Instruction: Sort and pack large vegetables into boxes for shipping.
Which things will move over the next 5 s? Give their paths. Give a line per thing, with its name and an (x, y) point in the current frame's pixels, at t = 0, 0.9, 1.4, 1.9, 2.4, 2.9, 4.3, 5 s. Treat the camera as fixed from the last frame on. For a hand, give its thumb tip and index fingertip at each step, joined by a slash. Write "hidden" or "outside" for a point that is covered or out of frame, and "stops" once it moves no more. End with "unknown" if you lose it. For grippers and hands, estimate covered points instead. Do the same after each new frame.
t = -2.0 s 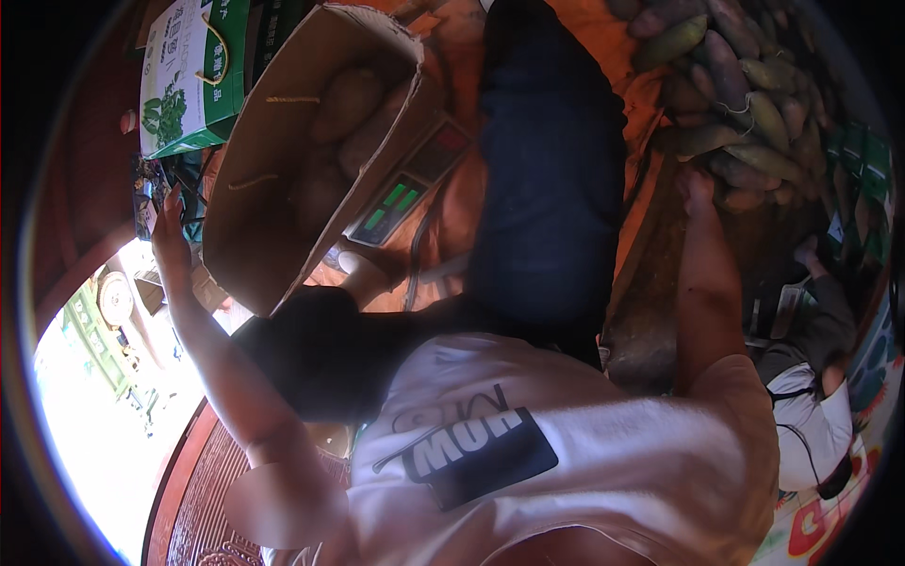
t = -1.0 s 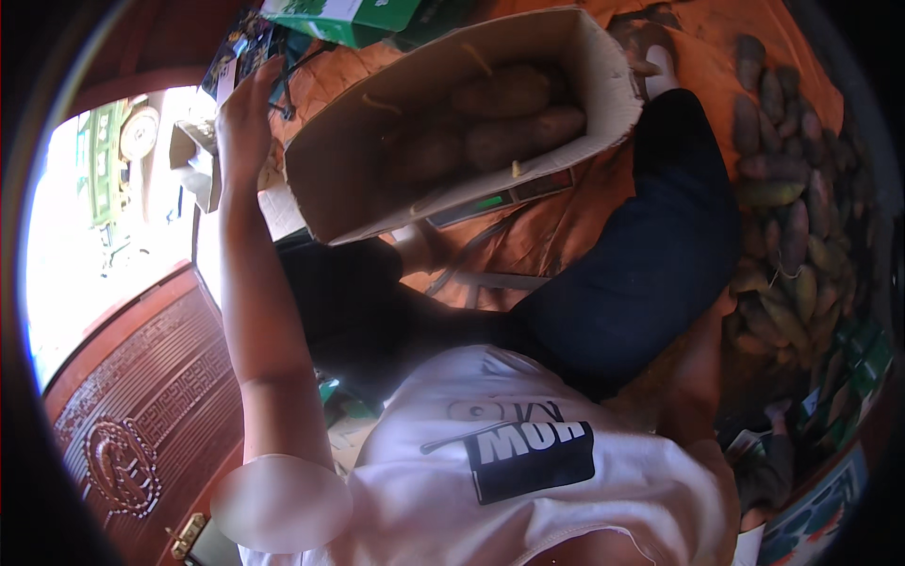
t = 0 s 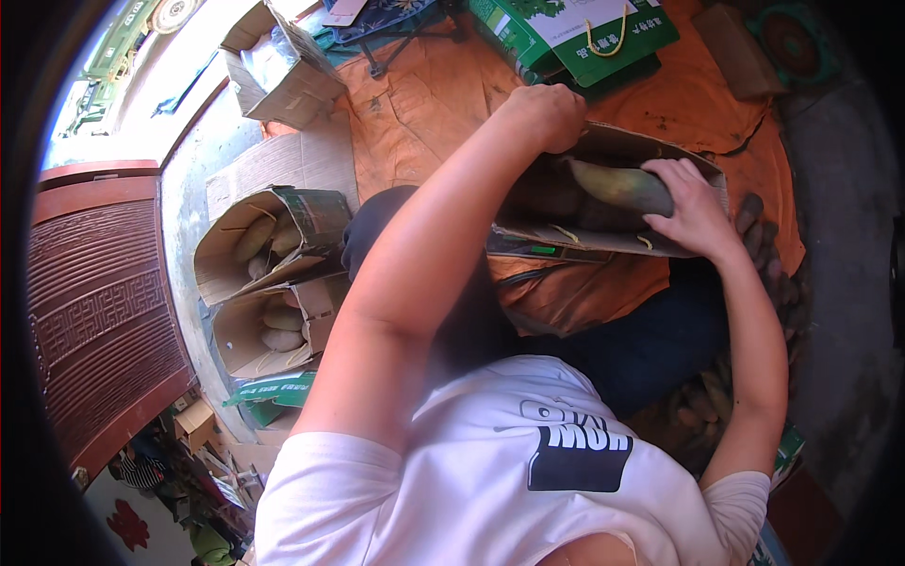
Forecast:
left hand: (578, 122)/(567, 120) (593, 120)/(586, 124) (621, 118)/(601, 133) (595, 105)/(598, 84) (581, 109)/(594, 89) (576, 87)/(586, 75) (445, 112)/(441, 101) (424, 123)/(430, 111)
right hand: (656, 215)/(653, 170) (780, 307)/(784, 292) (762, 311)/(761, 298) (758, 311)/(759, 299) (746, 343)/(748, 331) (598, 391)/(594, 390) (610, 405)/(599, 410) (656, 365)/(653, 366)

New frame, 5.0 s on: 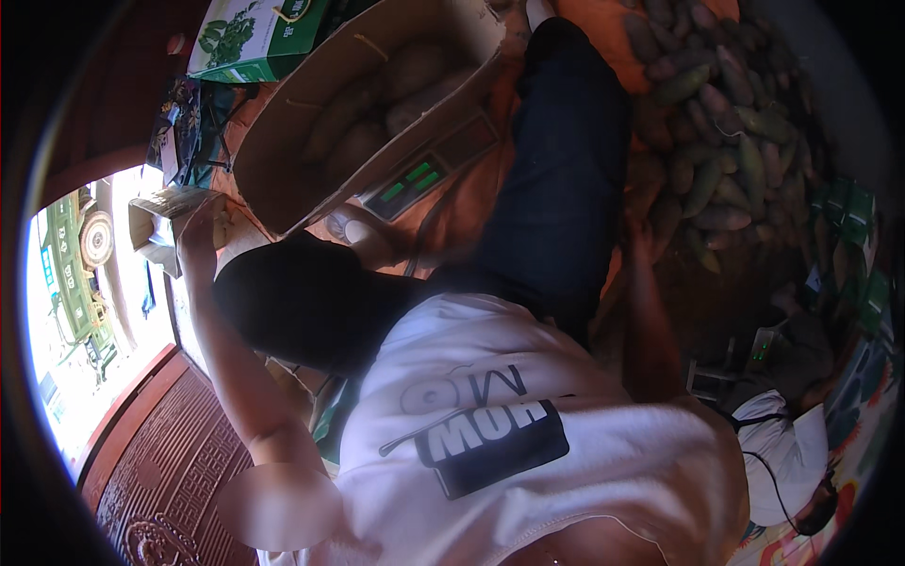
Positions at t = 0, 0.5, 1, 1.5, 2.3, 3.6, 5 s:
open carton of gourds with yellow handles: (368, 113) (368, 113) (368, 113) (362, 107) (359, 111) (342, 114) (331, 121)
packed brown carton of gourds: (256, 393) (256, 393) (256, 393) (256, 393) (282, 383) (351, 432) (351, 432)
left hand: (207, 214)/(210, 199) (205, 209)/(207, 195) (198, 215)/(198, 198) (187, 223)/(189, 205) (313, 433)/(307, 412) (277, 430)/(254, 419) (213, 182)/(202, 154)
right hand: (630, 210)/(639, 211) (732, 154)/(732, 158) outside (433, 113)/(417, 110) (431, 106)/(423, 102) (425, 112)/(422, 104) (443, 102)/(422, 95)

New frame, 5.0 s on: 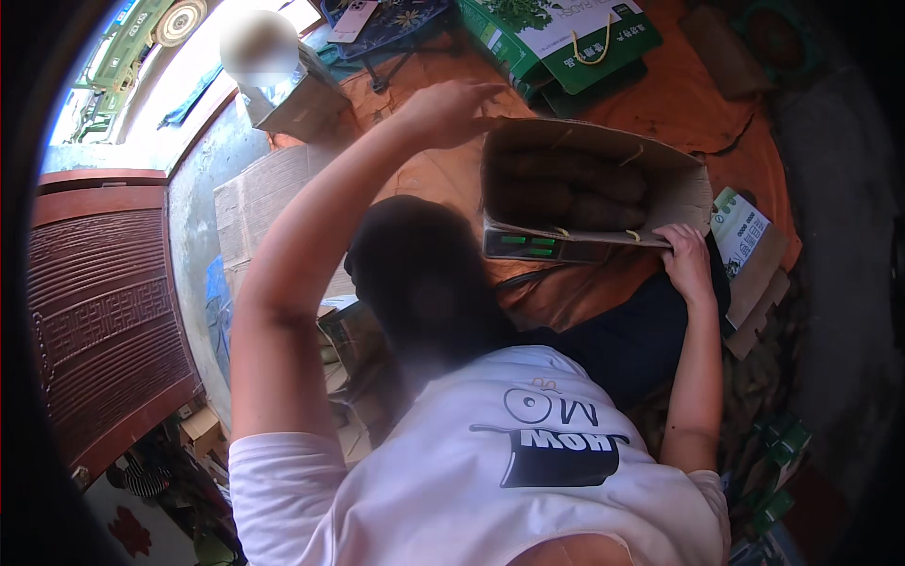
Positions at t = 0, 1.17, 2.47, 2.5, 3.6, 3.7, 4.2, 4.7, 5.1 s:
open carton of gourds with yellow handles: (594, 184) (294, 178) (274, 290) stops
green and white gift carton: (747, 266) (747, 266) (732, 250) (739, 256) (578, 131) (572, 145) (583, 163) (596, 163) (598, 159)
green and white gift carton: hidden hidden hidden hidden (814, 404) (814, 404) (814, 404) (749, 277) (763, 265)
left hand: (493, 123)/(496, 87) (234, 167)/(236, 168) outside (513, 4)/outside outside (443, 16)/outside (517, 86)/(504, 66) (523, 88)/(515, 77) (552, 92)/(539, 82)
right hand: (667, 247)/(662, 233) (365, 194)/(365, 194) (711, 277)/(721, 281) (717, 280)/(725, 284) (696, 215)/(692, 208) (675, 222)/(670, 215) (670, 233)/(669, 216) (736, 325)/(731, 330) (770, 285)/(773, 283)

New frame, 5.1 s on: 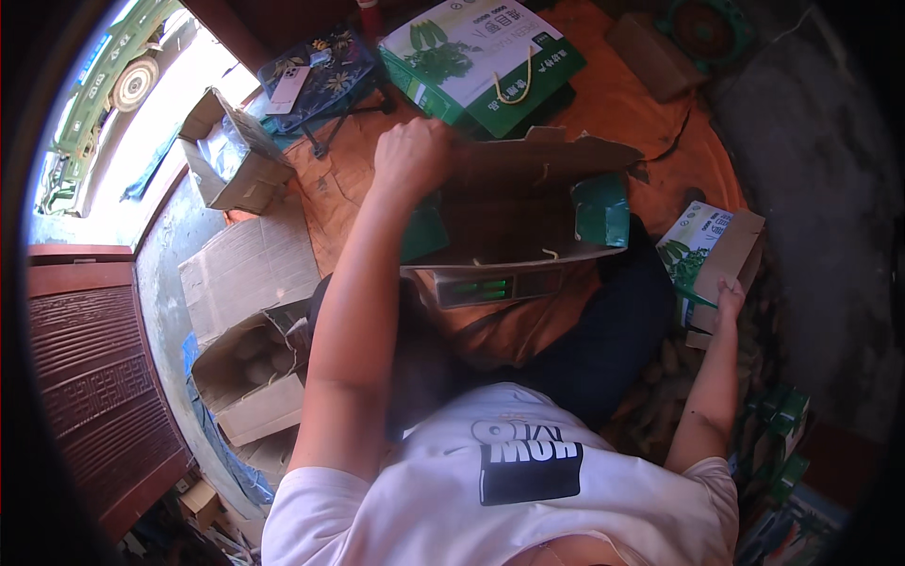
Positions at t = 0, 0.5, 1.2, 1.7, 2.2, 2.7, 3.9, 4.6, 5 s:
green and white gift carton: (711, 258) (628, 41) (448, 17) (441, 45) stops
left hand: (462, 150)/(449, 141) (453, 154)/(440, 153) (453, 147)/(443, 150) (453, 142)/(447, 136) (445, 145)/(435, 120) (420, 106)/(414, 92) (454, 139)/(449, 113) (436, 146)/(438, 139) (442, 148)/(439, 140)
right hand: (724, 273)/(728, 269) (716, 46)/(715, 46) (504, 40)/(505, 33) (707, 187)/(710, 172) (626, 382)/(626, 373) (642, 360)/(635, 372) (690, 268)/(705, 228) (466, 253)/(468, 234) (485, 230)/(476, 211)

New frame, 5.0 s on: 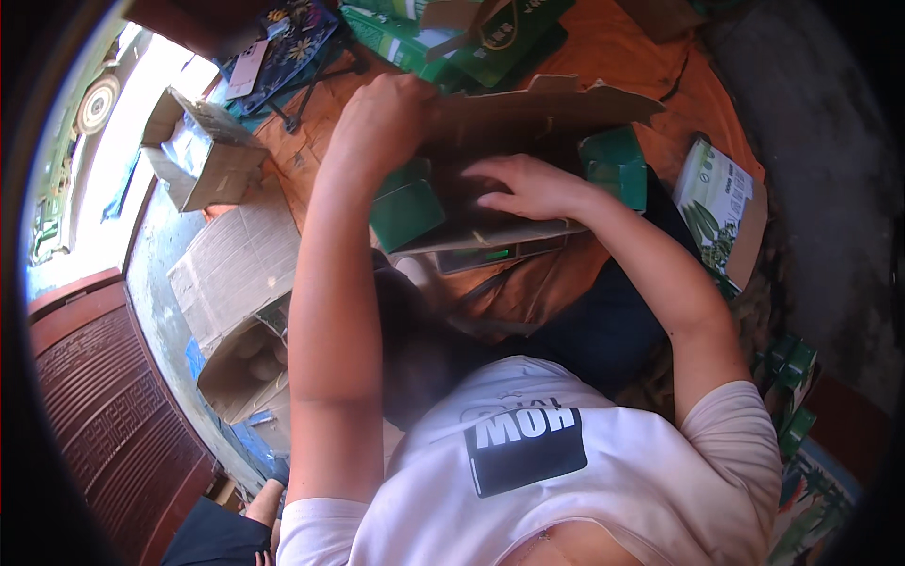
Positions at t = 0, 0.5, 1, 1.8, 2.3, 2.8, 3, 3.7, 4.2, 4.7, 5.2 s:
green and white gift carton: (509, 167) (522, 168) (515, 172) (515, 173) (517, 175) (519, 176) (513, 171) (547, 189) (560, 185) stops
green and white gift carton: (721, 212) (726, 220) (714, 216) outside outside outside stops
left hand: (430, 112)/(425, 102) (449, 115)/(440, 102) (453, 116)/(435, 104) (449, 116)/(431, 114) (442, 120)/(422, 120) (444, 116)/(434, 109) (443, 114)/(438, 99) (445, 56)/(430, 57) (409, 53)/(401, 48) (399, 41)/(395, 40) (403, 59)/(398, 59)
right hand: (489, 200)/(476, 178) (754, 261)/(756, 258) (728, 252)/(726, 251) unknown

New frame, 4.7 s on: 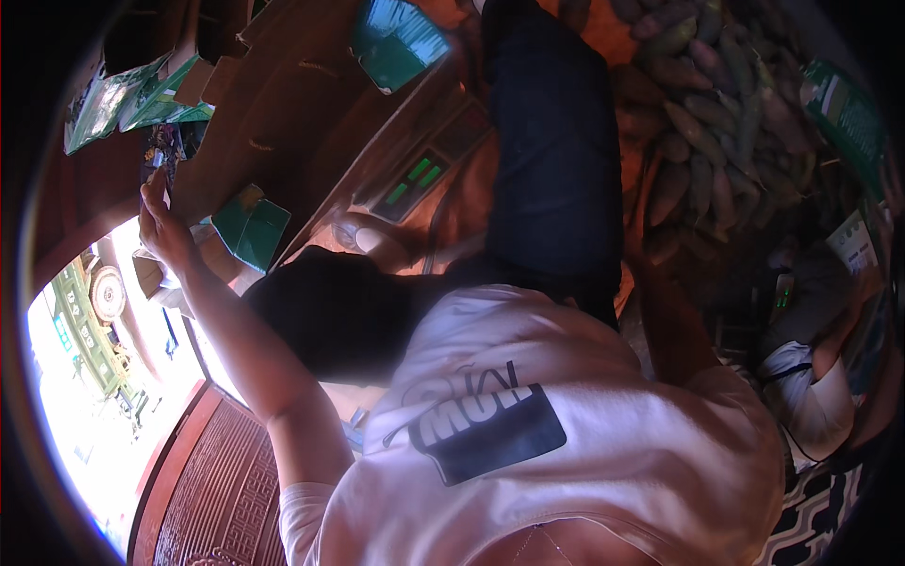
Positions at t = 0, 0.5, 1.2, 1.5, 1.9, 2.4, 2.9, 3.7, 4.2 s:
green and white gift carton: (318, 125) (318, 125) (318, 125) (318, 125) (318, 125) (312, 136) (322, 111) (343, 123) (345, 121)
plump brownish gourd: hidden hidden hidden hidden hidden (723, 103) (303, 146) hidden hidden
left hand: (145, 187)/(159, 167) (150, 197)/(170, 173) (162, 198)/(178, 178) (164, 188)/(177, 179) (148, 197)/(166, 176) (173, 167)/(169, 160) (203, 158)/(202, 151) (207, 157)/(207, 154) (175, 154)/(184, 138)
right hand: (616, 219)/(617, 212) (641, 224)/(646, 233) (665, 194)/(667, 200) (665, 183)/(661, 185) (662, 195)/(651, 194) (712, 141)/(720, 124) (335, 143)/(314, 100) (354, 115)/(330, 113) (637, 32)/(630, 11)

